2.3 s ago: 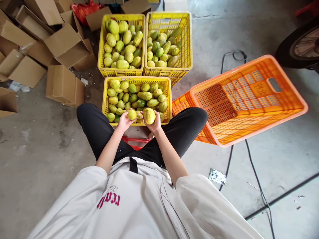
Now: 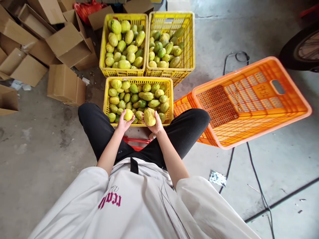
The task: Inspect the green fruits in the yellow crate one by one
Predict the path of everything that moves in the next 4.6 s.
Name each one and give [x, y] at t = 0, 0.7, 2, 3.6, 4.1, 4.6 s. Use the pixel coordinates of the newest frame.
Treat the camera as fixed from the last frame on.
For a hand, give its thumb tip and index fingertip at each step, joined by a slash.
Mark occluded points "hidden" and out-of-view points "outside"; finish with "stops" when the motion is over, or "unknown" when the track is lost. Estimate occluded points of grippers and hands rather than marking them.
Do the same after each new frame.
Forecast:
small yellow-green papaya: [128, 115] [131, 119] [128, 116] [127, 121] [128, 121] [157, 64]
large yellowish papaya: [150, 117] [145, 115] [149, 117] [119, 45] hidden hidden
left hand: [125, 109]/[129, 110] [134, 114]/[134, 114] [124, 111]/[131, 110] [130, 115]/[127, 118] [128, 116]/[129, 117] [156, 57]/[155, 58]
right hand: [152, 109]/[148, 110] [150, 112]/[150, 109] [152, 110]/[149, 111] [138, 55]/[131, 58] unknown

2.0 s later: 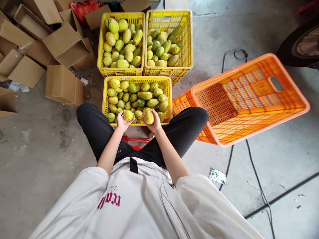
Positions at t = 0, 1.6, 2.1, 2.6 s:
small yellow-green papaya: [128, 116] [127, 121] [128, 120] [155, 63]
large yellowish papaya: [148, 116] [116, 44] hidden hidden
left hand: [123, 111]/[130, 110] [129, 115]/[126, 117] [127, 115]/[129, 117] [154, 56]/[153, 57]
right hand: [151, 109]/[148, 110] [136, 54]/[129, 57] unknown

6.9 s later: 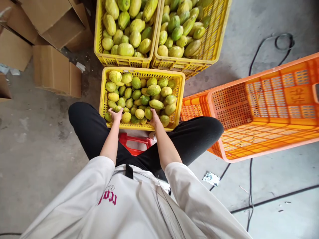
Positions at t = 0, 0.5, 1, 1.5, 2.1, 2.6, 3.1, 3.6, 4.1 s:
small yellow-green papaya: hidden hidden [117, 118] [123, 122] [123, 119] [123, 122] [123, 117] [123, 120] [125, 120]
large yellow-green papaya: [149, 114] [154, 114] [165, 114] [151, 123] [156, 119] [153, 121] [151, 118] [152, 118] [147, 118]

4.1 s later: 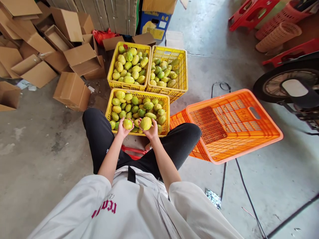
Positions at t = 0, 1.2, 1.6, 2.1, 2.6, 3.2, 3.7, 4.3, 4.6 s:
left hand: [125, 118]/[129, 118] [129, 119]/[130, 119] [128, 118]/[128, 119] [126, 118]/[128, 120] [128, 118]/[132, 120] [131, 120]/[134, 123] [128, 121]/[132, 120] [129, 121]/[130, 120] [130, 122]/[131, 123]

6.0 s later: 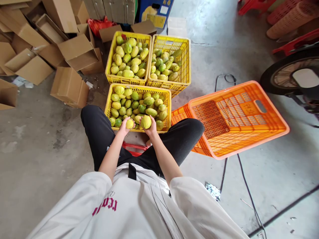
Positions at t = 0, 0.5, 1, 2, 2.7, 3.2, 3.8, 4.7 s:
right hand: [149, 115]/[146, 116] [154, 114]/[148, 115] [153, 118]/[151, 118] [156, 114]/[151, 113] [148, 116]/[145, 116] [154, 113]/[146, 112] [150, 114]/[147, 114] [150, 115]/[146, 114]

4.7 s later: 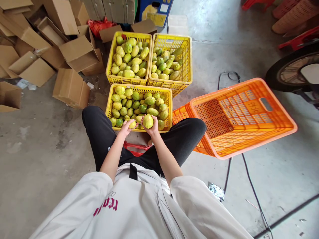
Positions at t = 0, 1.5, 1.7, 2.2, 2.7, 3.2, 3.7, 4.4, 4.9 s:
left hand: [135, 119]/[132, 120] [135, 119]/[133, 120] [129, 116]/[131, 117] [135, 119]/[132, 119] [133, 119]/[132, 120] [134, 118]/[134, 119] [133, 118]/[132, 120] [131, 117]/[130, 117] [129, 116]/[133, 116]

